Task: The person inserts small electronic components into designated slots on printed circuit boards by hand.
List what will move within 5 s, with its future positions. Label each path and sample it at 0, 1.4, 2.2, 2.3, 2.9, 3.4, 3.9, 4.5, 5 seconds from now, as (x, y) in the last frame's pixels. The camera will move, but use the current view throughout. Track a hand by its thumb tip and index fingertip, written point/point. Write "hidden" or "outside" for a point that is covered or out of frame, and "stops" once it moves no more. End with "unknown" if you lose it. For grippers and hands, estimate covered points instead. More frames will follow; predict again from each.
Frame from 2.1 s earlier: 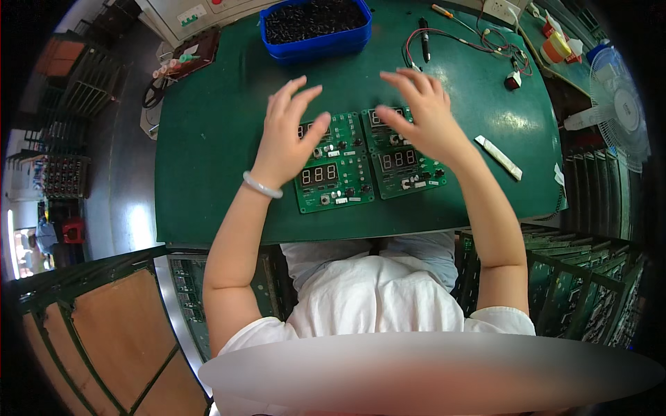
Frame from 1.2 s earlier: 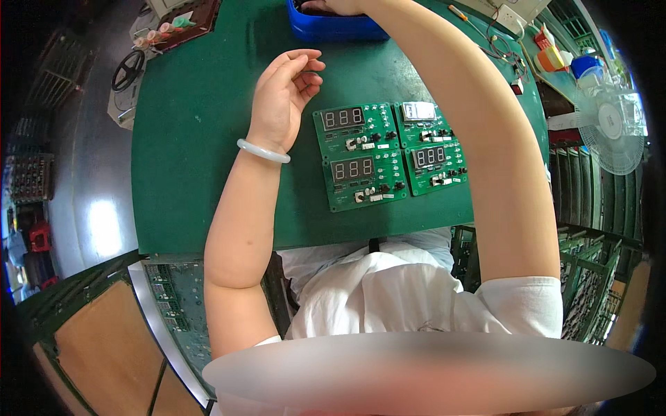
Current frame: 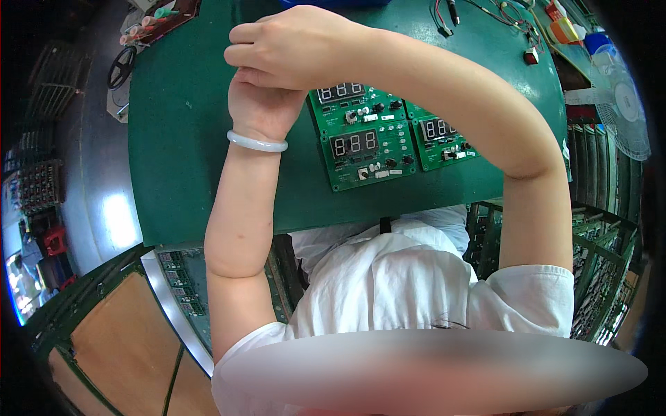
handful of small black plastic caps: hidden (298, 62) (289, 68) (287, 69) (285, 73) (282, 75) (284, 74) (283, 71) hidden
left hand: (243, 47)/(262, 25) (287, 32)/(312, 45) (278, 37)/(298, 47) (279, 36)/(298, 48) (281, 38)/(300, 50) (282, 39)/(300, 47) (285, 38)/(302, 46) (284, 37)/(301, 42) (305, 48)/(312, 54)
right hand: (240, 80)/(245, 64) (347, 13)/(339, 20) (387, 53)/(376, 48) (388, 55)/(368, 46) (418, 50)/(413, 43) (394, 61)/(394, 54) (405, 60)/(406, 54) (394, 64)/(396, 57) (374, 78)/(372, 69)

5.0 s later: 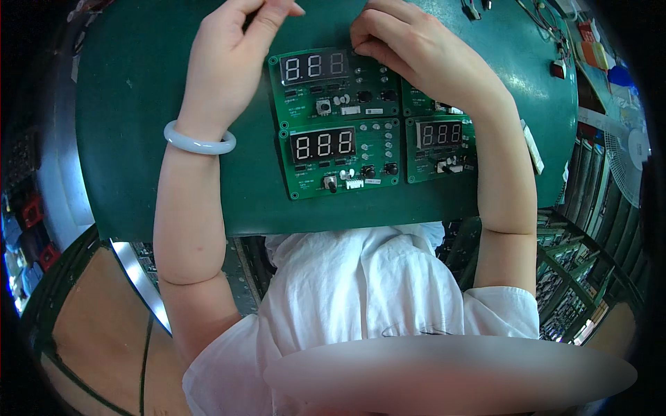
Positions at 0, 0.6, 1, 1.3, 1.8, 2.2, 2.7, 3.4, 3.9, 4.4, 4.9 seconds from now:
left hand: (274, 7)/(286, 14) (334, 66)/(351, 52) (326, 68)/(342, 55) (328, 63)/(358, 48) (320, 67)/(360, 49) (331, 30)/(378, 31) (324, 9)/(382, 43) (350, 97)/(346, 86) (346, 94)/(344, 86) (343, 61)/(329, 65) (340, 64)/(333, 64)
right hand: (367, 56)/(365, 42) (390, 47)/(387, 37) (379, 52)/(372, 42) (393, 56)/(397, 40) (399, 55)/(398, 40) (397, 67)/(397, 38) (376, 36)/(385, 26) (400, 80)/(398, 62) (400, 72)/(397, 70) (359, 141)/(365, 131) (375, 131)/(373, 125)

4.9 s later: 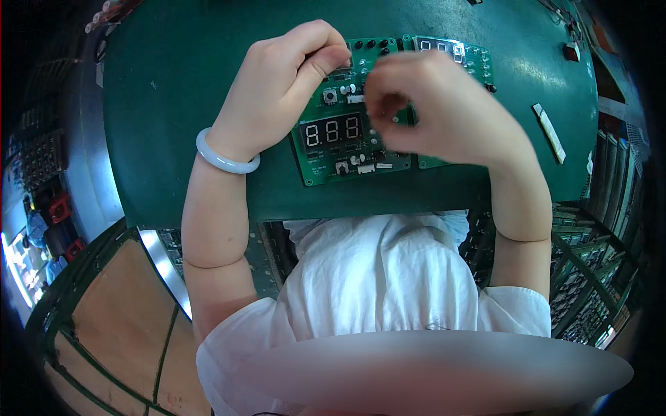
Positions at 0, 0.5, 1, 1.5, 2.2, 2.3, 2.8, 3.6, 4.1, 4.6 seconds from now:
handful of small black plastic caps: hidden (276, 55) (294, 60) (328, 86) (347, 81) (347, 82) (356, 81) (342, 59) (342, 45) (319, 54)
left hand: (343, 55)/(339, 56) (283, 18)/(325, 25) (302, 22)/(351, 26) (342, 45)/(385, 42) (350, 45)/(389, 26) (352, 46)/(390, 24) (347, 65)/(388, 21) (332, 27)/(371, 18) (328, 22)/(364, 14) (291, 12)/(332, 15)
right hand: (385, 118)/(382, 112) (383, 67)/(374, 57) (380, 72)/(379, 63) (367, 57)/(371, 48) (372, 73)/(376, 56) (371, 74)/(374, 57) (365, 62)/(367, 48) (357, 52)/(361, 41) (365, 45)/(366, 30) (408, 39)/(390, 25)

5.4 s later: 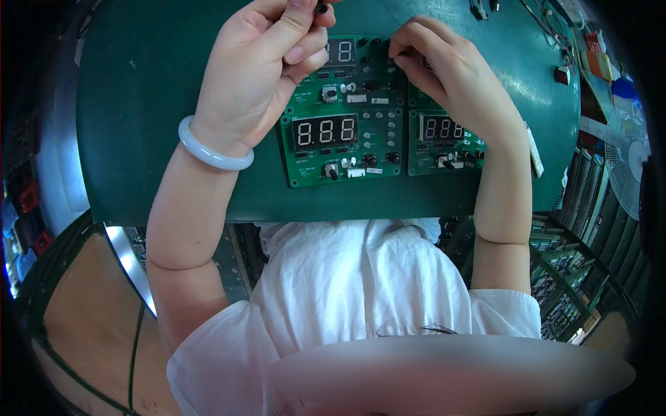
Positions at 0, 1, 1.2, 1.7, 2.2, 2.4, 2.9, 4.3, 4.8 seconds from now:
handful of small black plastic caps: (286, 60) (298, 30) (292, 34) (304, 41) (291, 32) (295, 35) hidden hidden hidden
left hand: (280, 0)/(332, 2) (327, 17)/(351, 17) (325, 19)/(350, 20) (341, 35)/(357, 31) (330, 23)/(346, 16) (331, 31)/(343, 21) (336, 63)/(349, 43) (301, 72)/(332, 47) (317, 65)/(341, 40)
right hand: (403, 57)/(398, 47) (412, 68)/(407, 54) (409, 64)/(401, 60) (378, 64)/(387, 44) (391, 66)/(401, 57) (384, 68)/(388, 64) (424, 73)/(425, 34) (353, 103)/(371, 40) (347, 124)/(373, 64)

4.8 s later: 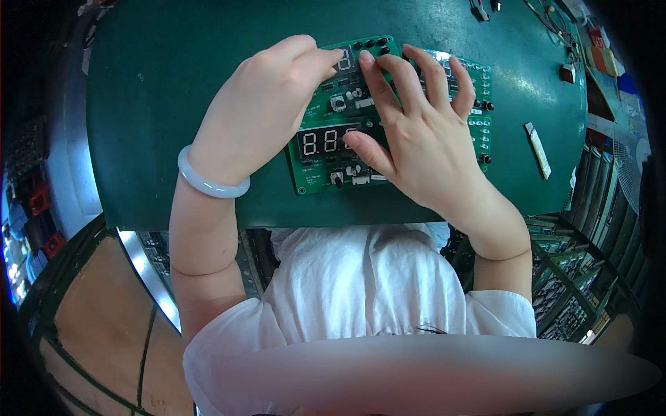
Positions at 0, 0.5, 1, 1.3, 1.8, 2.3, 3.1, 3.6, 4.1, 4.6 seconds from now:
handful of small black plastic caps: hidden (324, 71) (350, 84) (364, 87) (353, 99) (358, 107) (353, 109) (348, 109) (349, 113) (344, 94)
green circuit board with digit display: (346, 81) (335, 64) stops
left hand: (318, 77)/(340, 51) (361, 63)/(393, 53) (353, 61)/(394, 41) (377, 91)/(396, 33) (350, 105)/(400, 31) (370, 121)/(403, 29) (368, 131)/(396, 33) (367, 124)/(396, 19) (364, 134)/(394, 21) (355, 125)/(396, 18)
right hand: (350, 133)/(373, 72) (387, 76)/(389, 65) (393, 96)/(395, 76) (390, 100)/(383, 78) (380, 111)/(380, 92) (385, 115)/(383, 102) (382, 122)/(385, 102) (383, 121)/(387, 106) (379, 124)/(387, 112) (377, 127)/(379, 112)

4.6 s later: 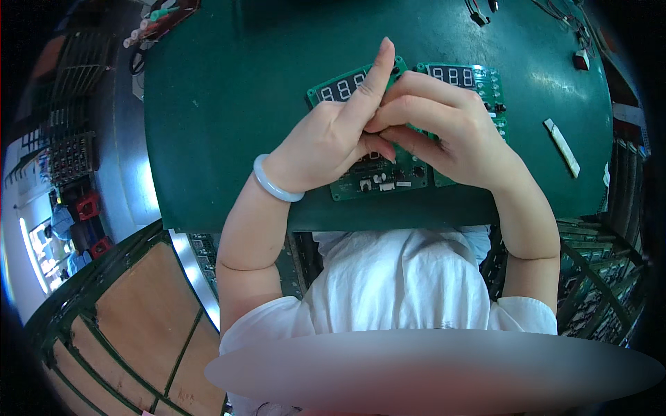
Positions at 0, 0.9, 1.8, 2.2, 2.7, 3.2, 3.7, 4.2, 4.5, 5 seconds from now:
handful of small black plastic caps: (358, 114) (343, 83) hidden hidden hidden hidden hidden hidden (365, 148) (376, 166)
left hand: (378, 140)/(387, 43) (372, 96)/(356, 2) (356, 129)/(381, 125) (353, 128)/(398, 124) (346, 134)/(394, 126) (332, 135)/(381, 126) (343, 145)/(381, 130) (343, 98)/(344, 83) (369, 120)/(395, 100) (374, 189)/(377, 111)
right hand: (390, 139)/(386, 126) (412, 137)/(403, 127) (417, 131)/(407, 125) (430, 126)/(428, 115) (426, 126)/(421, 119) (430, 149)/(412, 138) (450, 149)/(420, 135) (422, 157)/(406, 140) (410, 138)/(405, 122) (395, 169)/(402, 161)

